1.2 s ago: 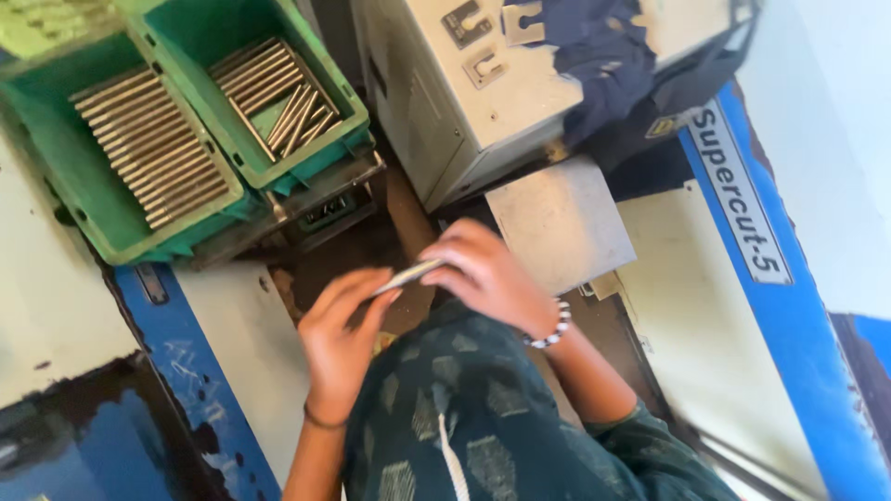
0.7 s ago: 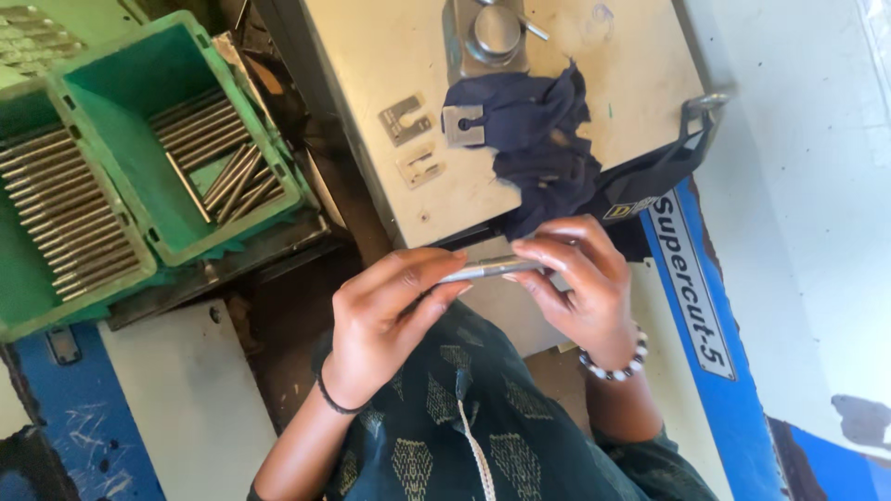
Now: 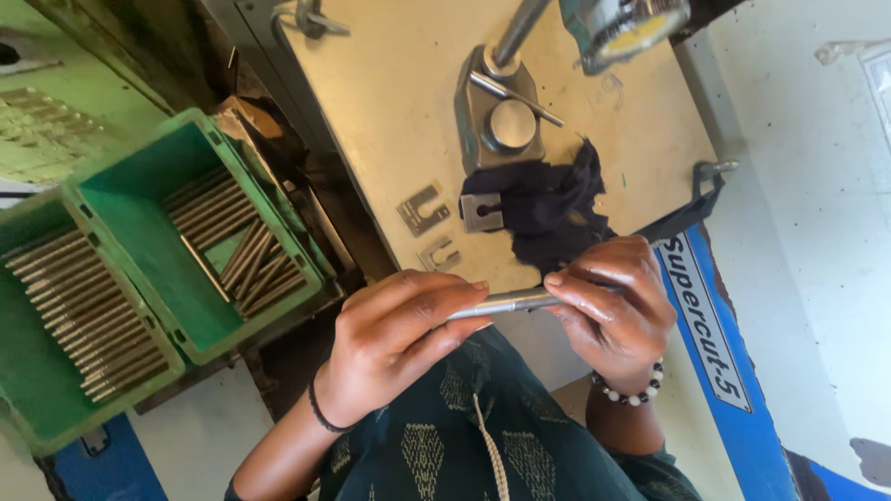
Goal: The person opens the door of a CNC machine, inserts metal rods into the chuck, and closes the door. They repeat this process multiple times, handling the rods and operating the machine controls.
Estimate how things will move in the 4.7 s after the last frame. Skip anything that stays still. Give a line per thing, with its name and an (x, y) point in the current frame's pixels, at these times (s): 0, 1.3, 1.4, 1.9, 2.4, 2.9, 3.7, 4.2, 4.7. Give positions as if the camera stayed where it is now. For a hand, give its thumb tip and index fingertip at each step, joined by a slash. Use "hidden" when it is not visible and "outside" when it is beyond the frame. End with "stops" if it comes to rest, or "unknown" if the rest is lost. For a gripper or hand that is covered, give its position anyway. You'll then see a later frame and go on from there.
shiny steel rod: (510, 302) (542, 106) (542, 102) (538, 93) (533, 105) (531, 98) (534, 113) (535, 92) (607, 160)
left hand: (478, 325)/(477, 292) (444, 274)/(436, 227) (441, 276)/(435, 231) (439, 273)/(430, 234) (435, 271)/(424, 235) (436, 273)/(421, 234) (438, 274)/(427, 239) stops
right hand: (531, 298)/(554, 274) (517, 128)/(528, 109) (517, 126)/(530, 107) (515, 116)/(526, 97) (513, 123)/(525, 109) (512, 120)/(523, 105) (511, 130)/(526, 111) (514, 114)/(525, 94) (598, 192)/(594, 191)

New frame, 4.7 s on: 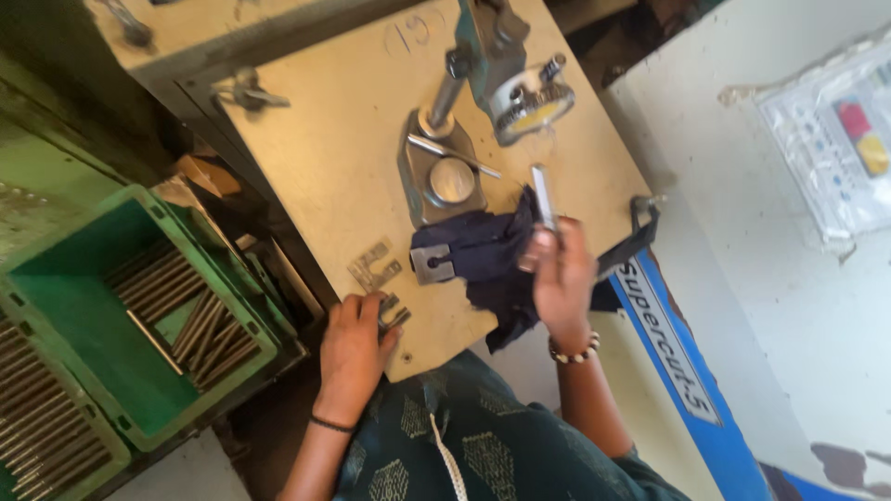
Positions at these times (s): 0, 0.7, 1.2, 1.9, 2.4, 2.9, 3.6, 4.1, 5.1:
shiny steel rod: (544, 206) (509, 303) (484, 286) (530, 269) (548, 320) (529, 274) (489, 195) (472, 174) (471, 167)
dark navy cloth rag: (494, 262) (517, 267) (510, 263) (497, 261) (492, 244) (494, 272) (485, 286) (477, 291) (477, 291)
left hand: (397, 333)/(382, 297) (472, 265)/(469, 250) (467, 262)/(467, 247) (457, 238)/(441, 229) (467, 205)/(453, 175) (464, 265)/(475, 239) (492, 328)/(505, 292) (417, 321)/(422, 293) (399, 307)/(401, 282)
right hand: (539, 237)/(537, 235) (511, 319)/(513, 297) (488, 302)/(487, 285) (529, 294)/(535, 277) (533, 309)/(534, 299) (507, 272)/(515, 263) (473, 204)/(473, 189) (458, 191)/(463, 176) (457, 184)/(462, 165)

